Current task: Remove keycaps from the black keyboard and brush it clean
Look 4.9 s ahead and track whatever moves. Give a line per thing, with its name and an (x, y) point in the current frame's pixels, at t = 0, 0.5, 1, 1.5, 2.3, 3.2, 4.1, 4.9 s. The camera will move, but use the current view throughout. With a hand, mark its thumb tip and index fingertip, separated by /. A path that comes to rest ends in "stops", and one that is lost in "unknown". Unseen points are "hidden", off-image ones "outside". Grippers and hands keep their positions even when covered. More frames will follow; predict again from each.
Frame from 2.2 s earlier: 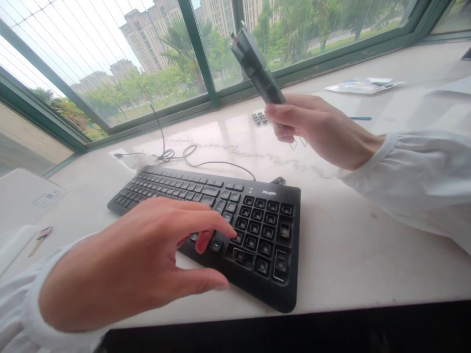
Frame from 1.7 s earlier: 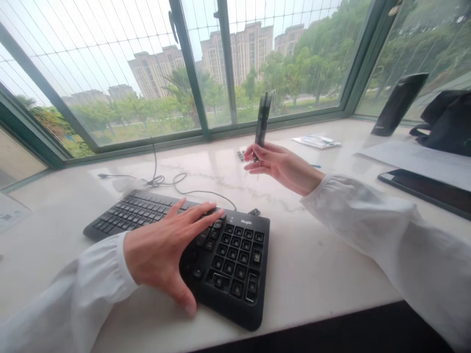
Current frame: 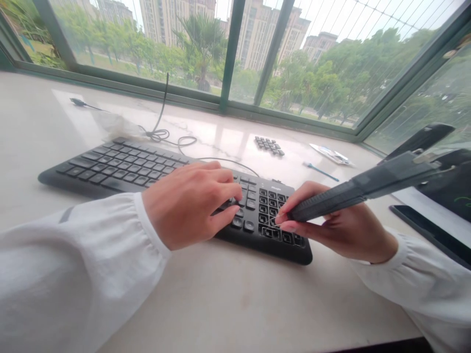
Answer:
dark gray keycap puller: (352, 192) (352, 204) (356, 208) (352, 207) (355, 203) (350, 208) (342, 206) (342, 221)
right hand: (283, 229)/(283, 216) (283, 233)/(283, 224) (284, 230)/(284, 224) (285, 229)/(284, 223) (286, 227)/(284, 222) (284, 232)/(282, 224) (285, 228)/(283, 224) (278, 232)/(279, 228)

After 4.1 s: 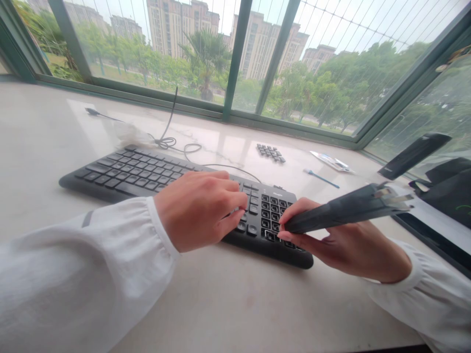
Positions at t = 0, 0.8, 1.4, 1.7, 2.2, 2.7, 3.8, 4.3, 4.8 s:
dark gray keycap puller: (340, 212) (340, 226) (361, 173) (357, 153) (343, 138) (339, 137) (332, 139) (335, 141) (337, 139)
left hand: (240, 209)/(236, 214) (242, 209)/(239, 210) (244, 213)/(241, 214) (254, 230)/(252, 234) (266, 229)/(256, 231) (266, 223)/(250, 226) (264, 223)/(260, 239) (271, 228)/(265, 234) (269, 234)/(264, 241)
right hand: (287, 233)/(285, 229) (280, 236)/(281, 232) (294, 208)/(301, 208) (300, 180)/(305, 183) (305, 170)/(309, 171) (301, 170)/(304, 171) (300, 171)/(303, 173) (303, 171)/(309, 173) (307, 170)/(313, 173)

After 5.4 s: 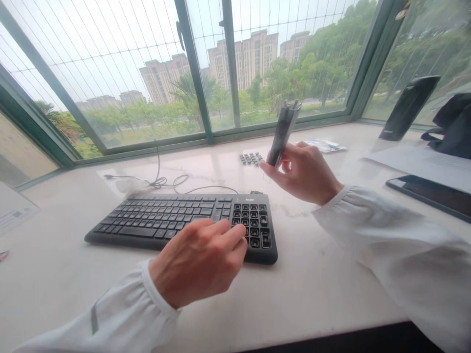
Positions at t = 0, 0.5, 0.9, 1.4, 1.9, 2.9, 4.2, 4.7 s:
dark gray keycap puller: (282, 136) (272, 177) (269, 182) stops
small blue brush with white bristles: hidden (309, 165) (309, 165) (300, 167) (292, 156) (218, 218) (221, 230) (222, 252)
left hand: (234, 243)/(231, 257) (205, 199)/(185, 205) (200, 184)/(181, 208) (199, 188)/(183, 208) (201, 190)/(181, 211) (210, 198)/(190, 217) (211, 200)/(191, 217) (211, 200)/(195, 216)
right hand: (263, 163)/(272, 166) (275, 184)/(282, 180) (299, 161)/(305, 163) (301, 172)/(305, 169) (290, 158)/(296, 163) (244, 225)/(242, 227) (241, 236)/(239, 241) (245, 242)/(250, 260)

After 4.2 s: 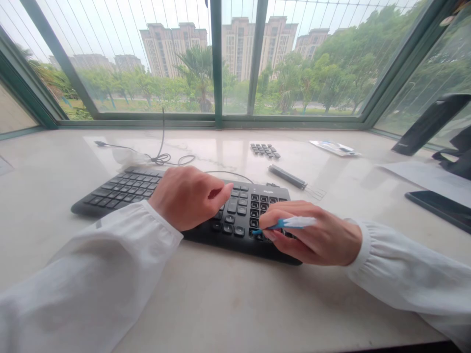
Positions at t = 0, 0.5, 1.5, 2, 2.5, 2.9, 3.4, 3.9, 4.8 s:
small blue brush with white bristles: (280, 226) (277, 254) (273, 180) (281, 221) (278, 231) (263, 242) (271, 229) (267, 219) (266, 228)
left hand: (229, 187)/(203, 202) (231, 186)/(207, 202) (236, 269)/(249, 190) (238, 263)/(248, 189) (249, 266)/(248, 190) (248, 267)/(249, 190) (249, 266)/(248, 192) stops
right hand: (271, 232)/(268, 238) (276, 240)/(280, 261) (277, 198)/(281, 213) (285, 229)/(275, 233) (295, 243)/(289, 248) (304, 249)/(291, 267) (298, 236)/(298, 251) (281, 228)/(300, 240) (286, 233)/(298, 249)

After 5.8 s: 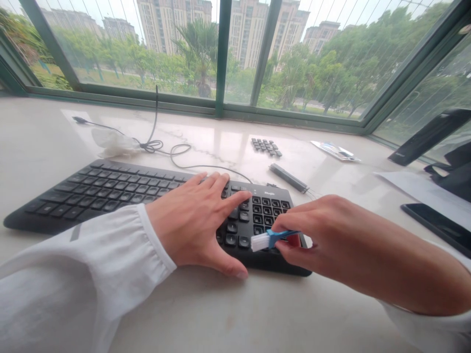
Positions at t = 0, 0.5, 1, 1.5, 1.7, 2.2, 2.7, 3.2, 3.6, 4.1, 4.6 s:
small blue brush with white bristles: (283, 235) (275, 243) (282, 226) (288, 223) (292, 216) (278, 222) (289, 207) (286, 213) (280, 223) (286, 204) (285, 198)
thin metal key stabilizer wire: hidden hidden hidden (264, 237) (268, 231) (267, 223) (267, 214) (269, 227) (262, 241) (267, 244) (264, 241)
left hand: (245, 276)/(249, 194) (244, 276)/(249, 194) (240, 271)/(248, 194) (238, 272)/(249, 194) (241, 272)/(250, 195) (240, 273)/(249, 195) (269, 217)/(257, 213) (265, 222)/(251, 228) (262, 234)/(239, 242) (257, 239)/(248, 244) (258, 236)/(243, 240)
right hand: (289, 234)/(299, 250) (284, 244)/(300, 261) (285, 229)/(302, 242) (282, 225)/(294, 236) (282, 227)/(305, 236) (275, 225)/(286, 233) (274, 222)/(295, 233) (276, 233)/(291, 241) (276, 239)/(290, 250) (276, 214)/(302, 229) (277, 206)/(295, 223)

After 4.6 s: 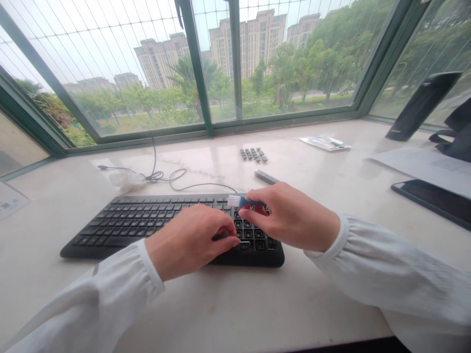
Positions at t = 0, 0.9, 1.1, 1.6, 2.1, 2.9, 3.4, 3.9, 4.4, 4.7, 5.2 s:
small blue brush with white bristles: (251, 203) (248, 207) (258, 206) (254, 216) (254, 214) (249, 219) (242, 197) (258, 200) (262, 223) (261, 225) (259, 228)
left hand: (237, 238)/(228, 244) (234, 235)/(226, 242) (234, 236)/(229, 243) (235, 233)/(227, 245) (238, 237)/(228, 243) (229, 246)/(231, 248) (230, 248)/(236, 252) (228, 242)/(236, 239) (222, 240)/(224, 242) (223, 241)/(228, 241) (225, 242)/(230, 242)
right hand: (245, 210)/(261, 222) (246, 218)/(262, 224) (247, 223)/(265, 227) (252, 236)/(257, 236) (255, 235)/(255, 236) (255, 239)/(252, 243) (240, 202)/(241, 224) (248, 207)/(255, 210) (251, 231)/(254, 235) (251, 231)/(254, 236) (246, 233)/(253, 242)

